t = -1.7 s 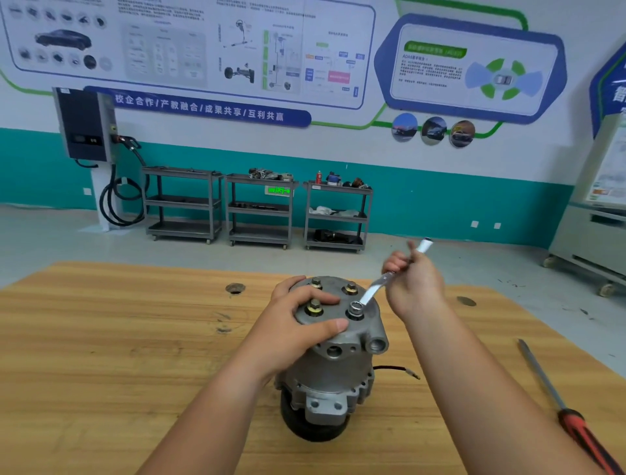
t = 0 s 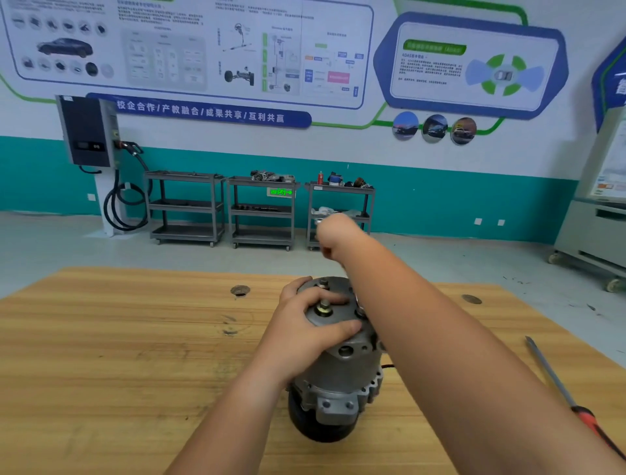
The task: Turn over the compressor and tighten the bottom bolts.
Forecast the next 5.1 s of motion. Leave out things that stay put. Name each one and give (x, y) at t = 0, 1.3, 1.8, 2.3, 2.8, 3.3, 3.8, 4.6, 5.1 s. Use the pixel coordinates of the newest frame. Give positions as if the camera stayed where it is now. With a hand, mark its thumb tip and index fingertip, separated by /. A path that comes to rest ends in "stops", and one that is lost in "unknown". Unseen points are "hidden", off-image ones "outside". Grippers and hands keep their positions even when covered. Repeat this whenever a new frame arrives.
grey metal compressor: (335, 360) hidden (337, 364) (335, 359) (340, 334) (331, 372) (339, 363) (345, 327) (341, 343)
silver offset ring wrench: hidden (240, 342) (285, 253) (410, 282) (334, 385) (220, 285) (357, 269) (315, 372) (232, 301)
right hand: (326, 235)/(317, 241) (217, 353)/(224, 363) (279, 251)/(269, 260) (442, 250)/(432, 255) (275, 406)/(301, 407) (209, 289)/(209, 299) (348, 240)/(352, 235) (264, 402)/(283, 413) (217, 300)/(216, 316)

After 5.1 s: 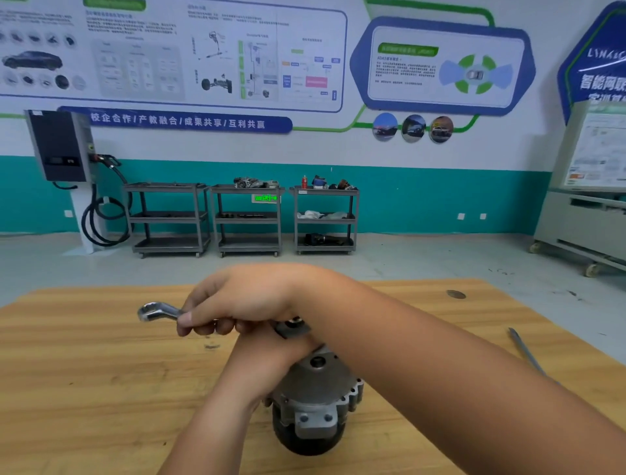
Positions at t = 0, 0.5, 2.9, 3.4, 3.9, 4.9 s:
grey metal compressor: (319, 352) (314, 371) (316, 366) (322, 332) (313, 375) (317, 369)
silver offset ring wrench: (201, 317) (299, 267) (438, 324) (322, 299) (227, 278) (439, 335)
right hand: (183, 318)/(183, 335) (279, 245)/(266, 246) (471, 309)/(485, 304) unknown

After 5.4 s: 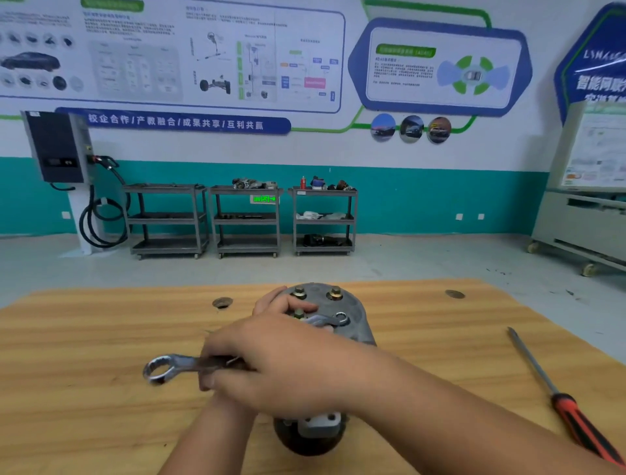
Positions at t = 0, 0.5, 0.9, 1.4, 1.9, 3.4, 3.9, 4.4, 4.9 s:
silver offset ring wrench: (223, 361) (301, 269) (408, 311) (368, 278) (365, 274) (424, 280) (422, 295) (422, 297) (399, 266)
brass-colored hex bolt: (341, 318) (339, 320) (328, 317) (333, 318) (337, 320) (344, 321) (340, 320) (340, 318) (345, 298)
right hand: (198, 365)/(200, 372) (282, 248)/(273, 255) (407, 284)/(408, 275) (382, 252)/(386, 250) (389, 228)/(373, 243) (491, 256)/(447, 268) (484, 277)/(443, 282) (464, 276)/(439, 285) (421, 255)/(422, 253)

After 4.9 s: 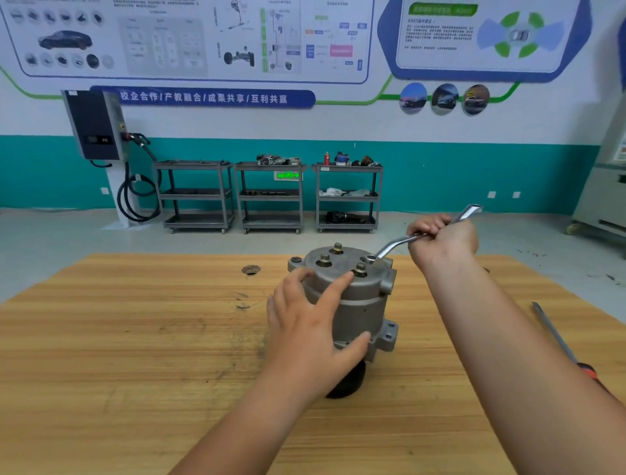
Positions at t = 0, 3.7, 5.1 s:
grey metal compressor: (347, 313) (339, 325) (340, 325)
silver offset ring wrench: (423, 233) (318, 232) (326, 232)
left hand: (370, 330)/(350, 266) (359, 291)/(326, 255) (361, 282)/(327, 241)
right hand: (445, 223)/(446, 220) (306, 221)/(293, 227) (306, 211)/(296, 219)

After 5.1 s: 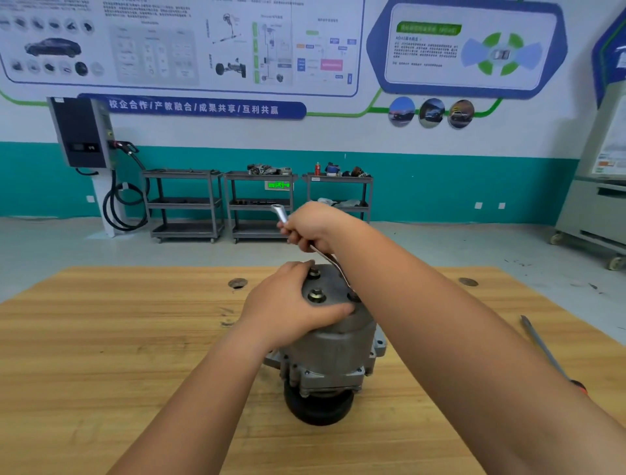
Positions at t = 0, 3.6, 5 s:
silver offset ring wrench: (313, 247) (304, 251) (412, 355)
right hand: (293, 225)/(282, 234) (280, 229)/(264, 238) (440, 353)/(427, 358)

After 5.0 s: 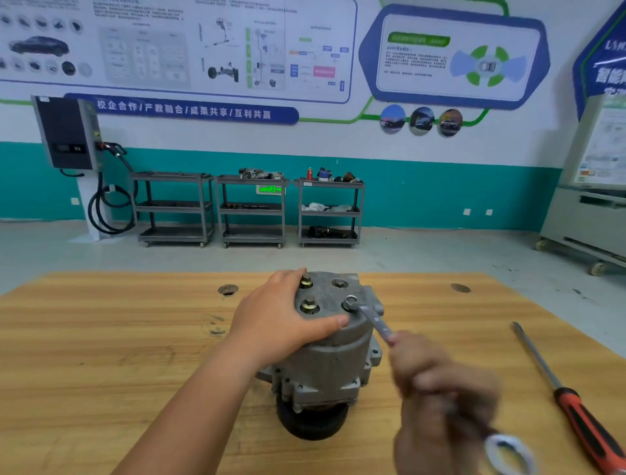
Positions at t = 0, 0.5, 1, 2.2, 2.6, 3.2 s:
grey metal compressor: (321, 355) (320, 357) (320, 359) (324, 312) (321, 330) (317, 359)
silver offset ring wrench: (416, 372) (241, 354) (262, 250) (291, 378) (206, 320) (271, 232)
right hand: (446, 370)/(432, 375) (199, 367)/(230, 370) (251, 246)/(251, 258) (217, 401)/(264, 394) (178, 338)/(198, 350) (260, 226)/(268, 251)

